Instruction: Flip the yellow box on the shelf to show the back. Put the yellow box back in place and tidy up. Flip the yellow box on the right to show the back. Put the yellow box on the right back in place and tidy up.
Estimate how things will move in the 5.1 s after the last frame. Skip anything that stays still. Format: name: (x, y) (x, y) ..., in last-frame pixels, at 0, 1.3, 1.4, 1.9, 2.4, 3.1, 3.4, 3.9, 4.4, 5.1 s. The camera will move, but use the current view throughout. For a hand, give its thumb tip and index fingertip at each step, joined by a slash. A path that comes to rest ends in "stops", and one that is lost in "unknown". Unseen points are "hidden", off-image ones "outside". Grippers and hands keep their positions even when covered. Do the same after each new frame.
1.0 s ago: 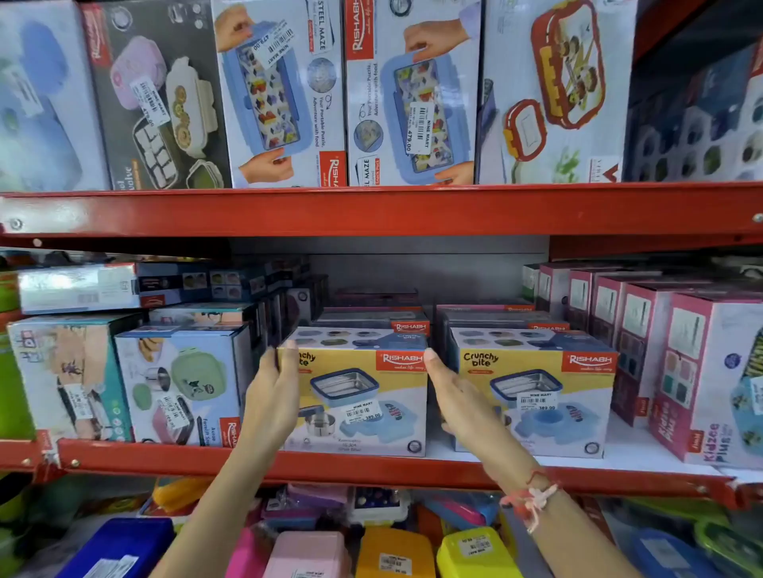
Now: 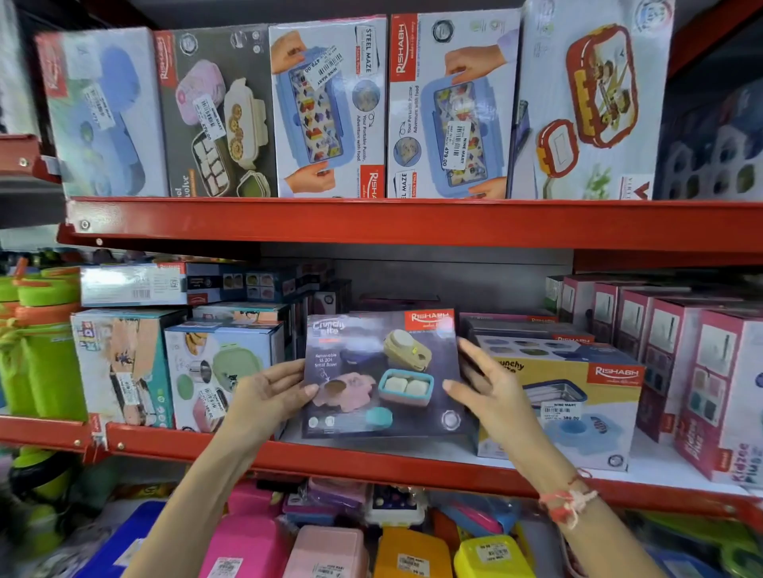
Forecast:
yellow and purple Crunchy Bite box: (381, 374) (378, 392) (377, 392) (379, 393) (379, 393) (379, 393) (379, 393) (379, 393) (379, 393) (382, 400)
left hand: (314, 395)/(308, 367) (318, 413)/(307, 380) (312, 405)/(308, 374) (449, 402)/(455, 393) (472, 352)/(477, 393) (490, 400)/(487, 368) (484, 406)/(473, 368) (493, 407)/(467, 365) (327, 399)/(327, 374) (289, 400)/(309, 372)
right hand: (446, 390)/(454, 341) (427, 417)/(447, 372) (439, 418)/(458, 373) (628, 408)/(632, 394) (655, 363)/(626, 381) (618, 383)/(640, 347) (610, 401)/(637, 355) (606, 403)/(634, 364) (455, 416)/(465, 375) (443, 417)/(459, 376)

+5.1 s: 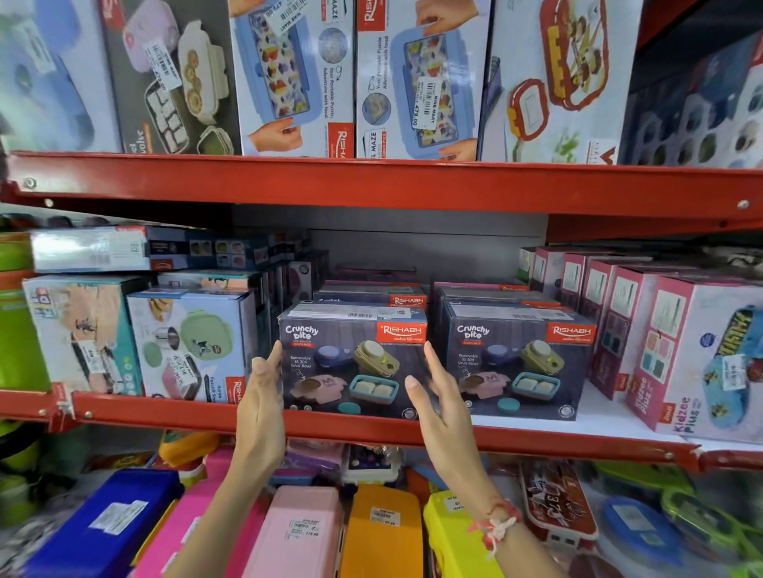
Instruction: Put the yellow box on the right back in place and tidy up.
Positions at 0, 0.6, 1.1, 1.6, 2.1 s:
yellow and purple Crunchy Bite box: (520, 364) (520, 364) (520, 364) (526, 365) (540, 375)
left hand: (257, 362)/(280, 337) (276, 373)/(275, 347) (469, 395)/(464, 361) (476, 378)/(456, 354) (475, 393)/(466, 365)
right hand: (410, 377)/(428, 338) (418, 385)/(434, 344) (562, 380)/(559, 366) (591, 369)/(595, 346) (616, 385)/(615, 355)

